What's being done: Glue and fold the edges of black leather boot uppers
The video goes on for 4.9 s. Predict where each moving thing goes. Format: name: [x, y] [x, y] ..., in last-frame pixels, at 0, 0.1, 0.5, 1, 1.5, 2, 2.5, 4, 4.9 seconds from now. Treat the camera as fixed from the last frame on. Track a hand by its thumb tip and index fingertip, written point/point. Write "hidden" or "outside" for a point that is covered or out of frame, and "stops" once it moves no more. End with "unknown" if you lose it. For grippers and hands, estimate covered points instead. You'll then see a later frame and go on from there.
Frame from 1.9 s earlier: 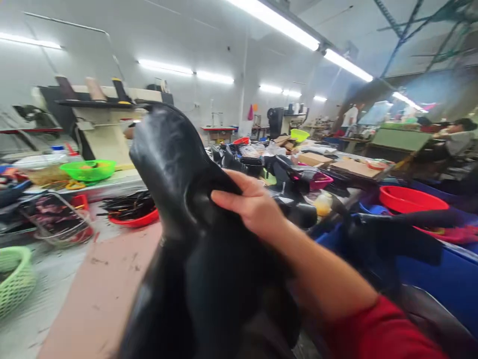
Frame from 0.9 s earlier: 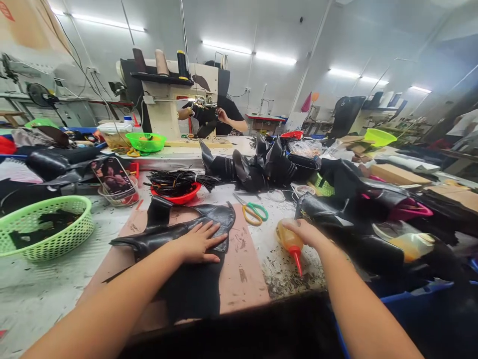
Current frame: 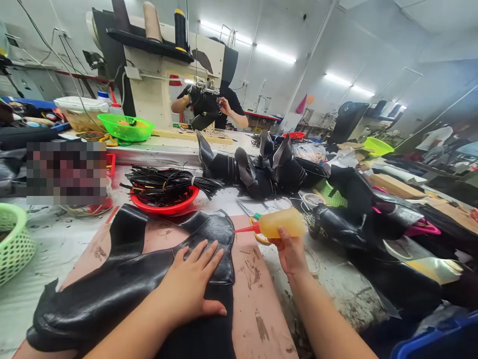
black leather boot upper: [149, 279] [148, 279] [148, 280] [148, 279] [149, 279] [149, 279] [150, 283] [157, 286] [159, 286]
yellow glue bottle with red nozzle: [279, 225] [276, 224] [274, 226] [273, 226] [274, 228] [273, 232] [275, 241] [291, 294] [316, 344]
right hand: [279, 227]/[281, 218] [276, 226]/[278, 219] [273, 227]/[275, 220] [273, 226]/[274, 222] [274, 228]/[274, 224] [271, 233]/[273, 229] [273, 244]/[275, 236] [293, 299]/[291, 282] [320, 358]/[308, 308]

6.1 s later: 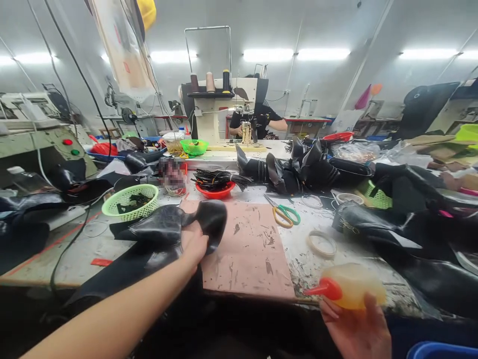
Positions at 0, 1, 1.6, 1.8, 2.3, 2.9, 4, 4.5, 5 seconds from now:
black leather boot upper: [164, 239] [204, 235] [204, 235] [202, 239] [194, 240] [184, 246] [191, 235] stops
yellow glue bottle with red nozzle: [350, 287] [354, 292] [335, 275] [335, 270] [333, 261] [316, 255] [262, 196] stops
left hand: [210, 240]/[215, 227] [230, 217]/[230, 218] [230, 238]/[234, 230] [237, 230]/[235, 217] [233, 244]/[227, 218] [225, 250]/[232, 244] [236, 239]/[228, 216] stops
right hand: [369, 293]/[350, 278] [377, 297]/[353, 283] [349, 277]/[335, 268] [350, 272]/[336, 263] [347, 262]/[333, 256] [326, 254]/[316, 249] [257, 196]/[265, 194] [258, 195]/[265, 196] [257, 197]/[264, 199]

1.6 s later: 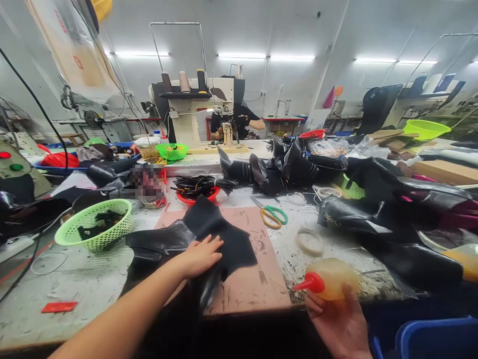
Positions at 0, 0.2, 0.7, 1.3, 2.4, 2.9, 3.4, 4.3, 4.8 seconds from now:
black leather boot upper: [190, 254] [188, 258] [179, 262] [167, 272] [176, 255] stops
yellow glue bottle with red nozzle: [330, 279] [330, 274] [326, 264] [309, 260] [249, 202] [249, 203] [248, 205] [254, 217] [255, 222]
left hand: [219, 254]/[223, 242] [226, 242]/[224, 228] [224, 259]/[215, 230] [215, 268]/[222, 259] [227, 252]/[216, 227] [227, 252]/[217, 226] [227, 252]/[217, 227] [229, 253]/[217, 226] [230, 265]/[218, 227]
right hand: [344, 281]/[328, 271] [345, 276]/[329, 265] [340, 265]/[325, 257] [320, 260]/[308, 252] [245, 203]/[252, 199] [246, 202]/[252, 201] [245, 204]/[252, 204] [250, 216]/[257, 215] [250, 223]/[257, 220]

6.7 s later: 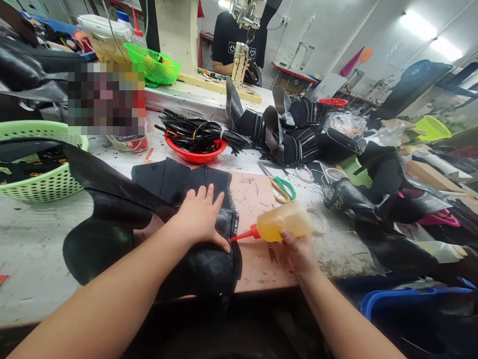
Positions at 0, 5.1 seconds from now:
yellow glue bottle with red nozzle: [282, 222] [319, 231]

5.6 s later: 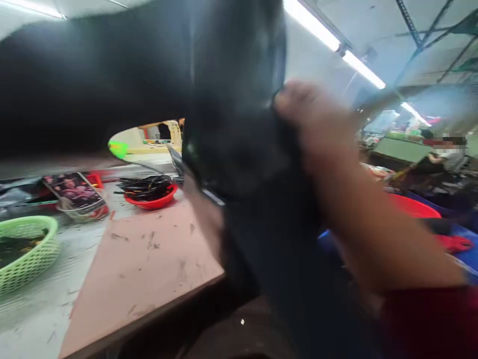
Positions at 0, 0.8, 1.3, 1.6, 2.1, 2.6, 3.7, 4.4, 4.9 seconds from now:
black leather boot upper: [318, 251] [161, 245] [158, 248] [156, 248] [152, 244] stops
yellow glue bottle with red nozzle: [253, 222] [253, 222] [250, 226] [238, 206] [226, 197] [223, 199] [223, 199] [219, 204] [223, 212]

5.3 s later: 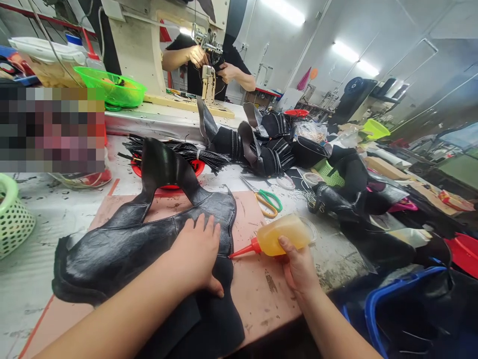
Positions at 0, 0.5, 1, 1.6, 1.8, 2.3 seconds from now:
black leather boot upper: [158, 247] [160, 251] [159, 256] [162, 255] stops
yellow glue bottle with red nozzle: [281, 236] [285, 240] [288, 249] [288, 269] [290, 275] [299, 297]
left hand: [221, 299]/[220, 223] [202, 318]/[223, 228] [203, 317]/[224, 228] [207, 315]/[224, 227] stops
right hand: [281, 235]/[281, 226] [284, 241]/[283, 235] [286, 251]/[286, 243] [289, 270]/[286, 257] [290, 278]/[288, 263] [299, 299]/[297, 283]

